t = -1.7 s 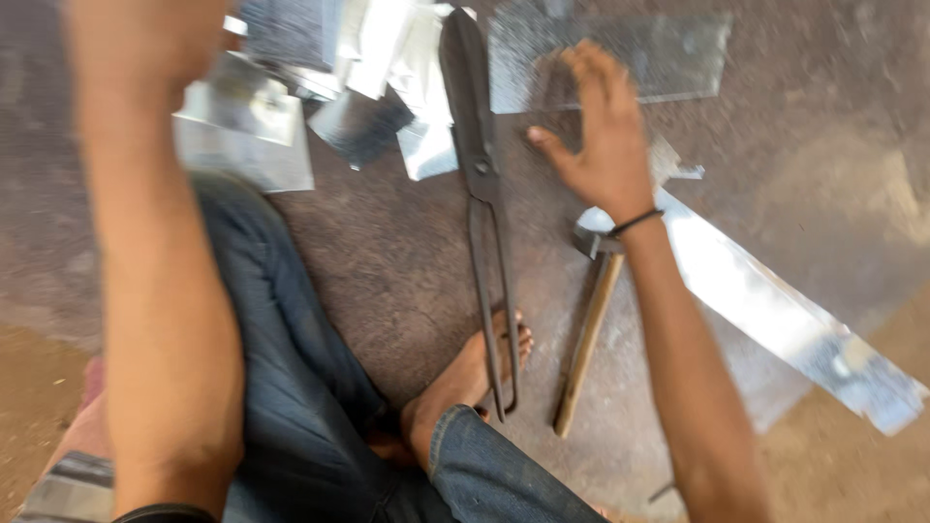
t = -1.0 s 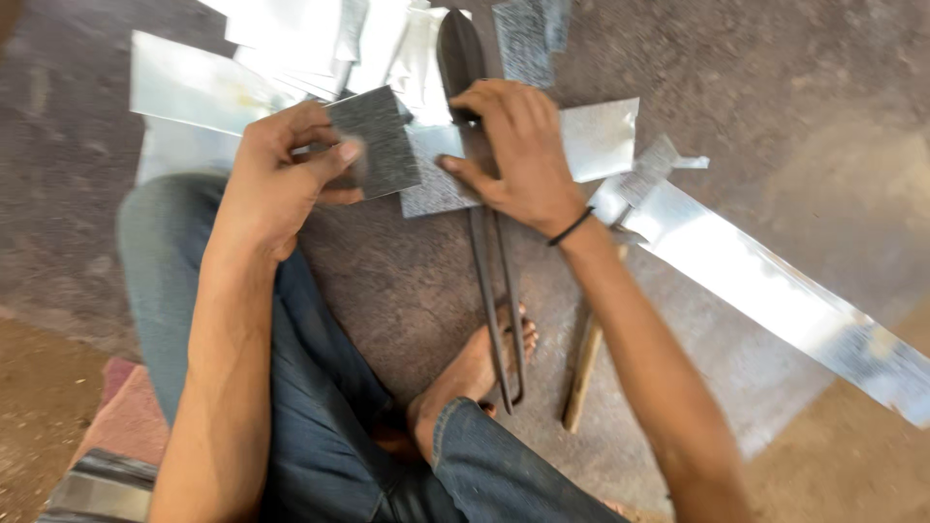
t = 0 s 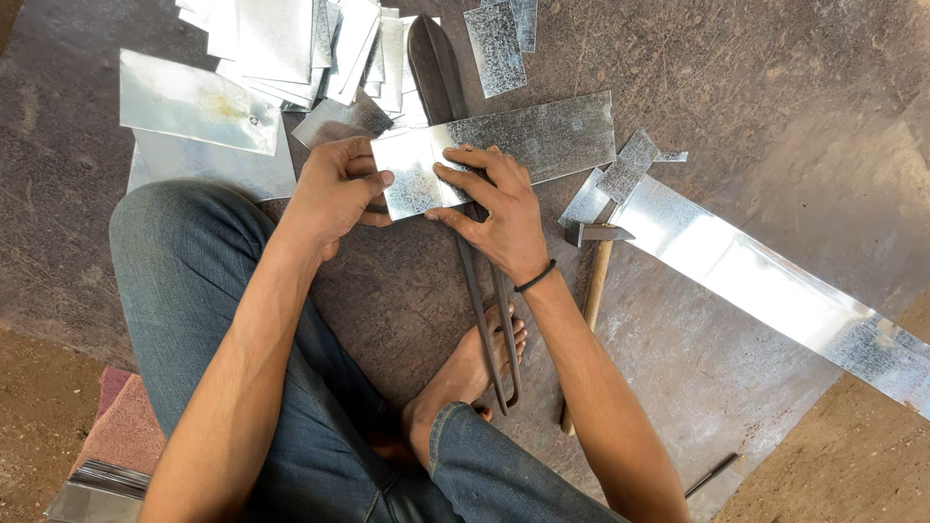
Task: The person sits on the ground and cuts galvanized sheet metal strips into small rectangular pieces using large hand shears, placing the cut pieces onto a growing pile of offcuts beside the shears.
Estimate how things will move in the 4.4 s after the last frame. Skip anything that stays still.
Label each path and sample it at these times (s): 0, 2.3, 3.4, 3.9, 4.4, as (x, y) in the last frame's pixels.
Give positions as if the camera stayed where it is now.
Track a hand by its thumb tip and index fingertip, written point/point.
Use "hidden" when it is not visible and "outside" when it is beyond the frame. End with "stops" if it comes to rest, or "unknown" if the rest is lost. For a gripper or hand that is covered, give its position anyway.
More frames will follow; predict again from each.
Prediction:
large iron hand shears: (462, 196) (478, 214) (462, 186) (462, 186) (482, 189)
wide galvanized metal strip: (497, 154) (483, 114) (632, 39) (606, 78) hidden
small rectangular metal piece: (408, 174) (432, 118) (460, 68) (482, 97) hidden
left hand: (388, 176)/(395, 160) (391, 94)/(387, 106) (429, 68)/(428, 44) (454, 87)/(450, 59) unknown
right hand: (428, 220)/(439, 169) (480, 278)/(488, 287) (748, 27)/(764, 9) (713, 88)/(733, 69) (494, 320)/(497, 297)

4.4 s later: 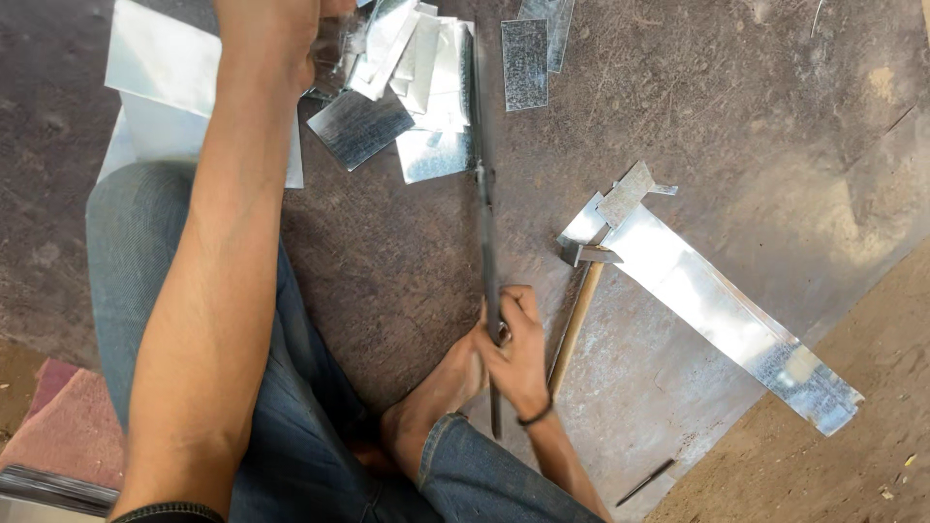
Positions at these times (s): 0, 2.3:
right hand: (481, 330)/(486, 308) (558, 96)/(639, 68)

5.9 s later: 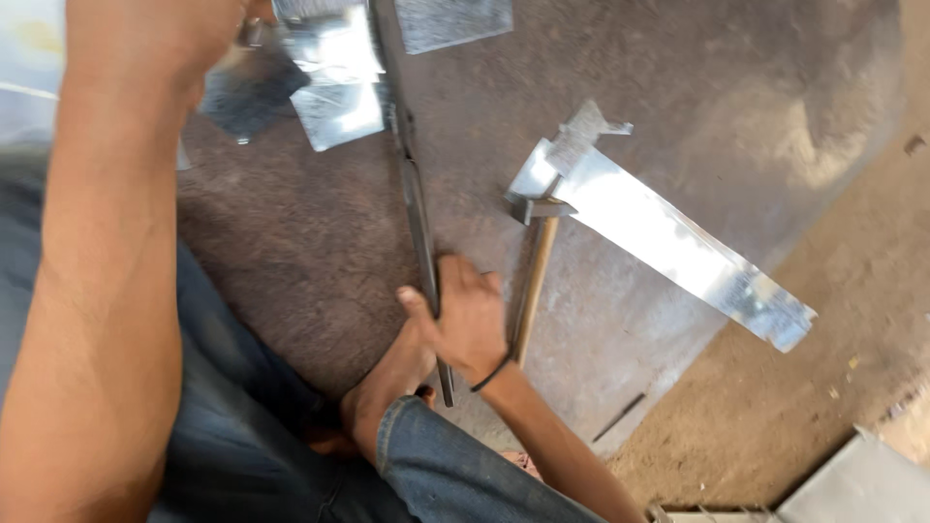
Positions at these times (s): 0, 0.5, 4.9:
wide galvanized metal strip: (455, 20) outside (433, 10)
right hand: (410, 282)/(433, 275) outside (411, 285)/(432, 269)

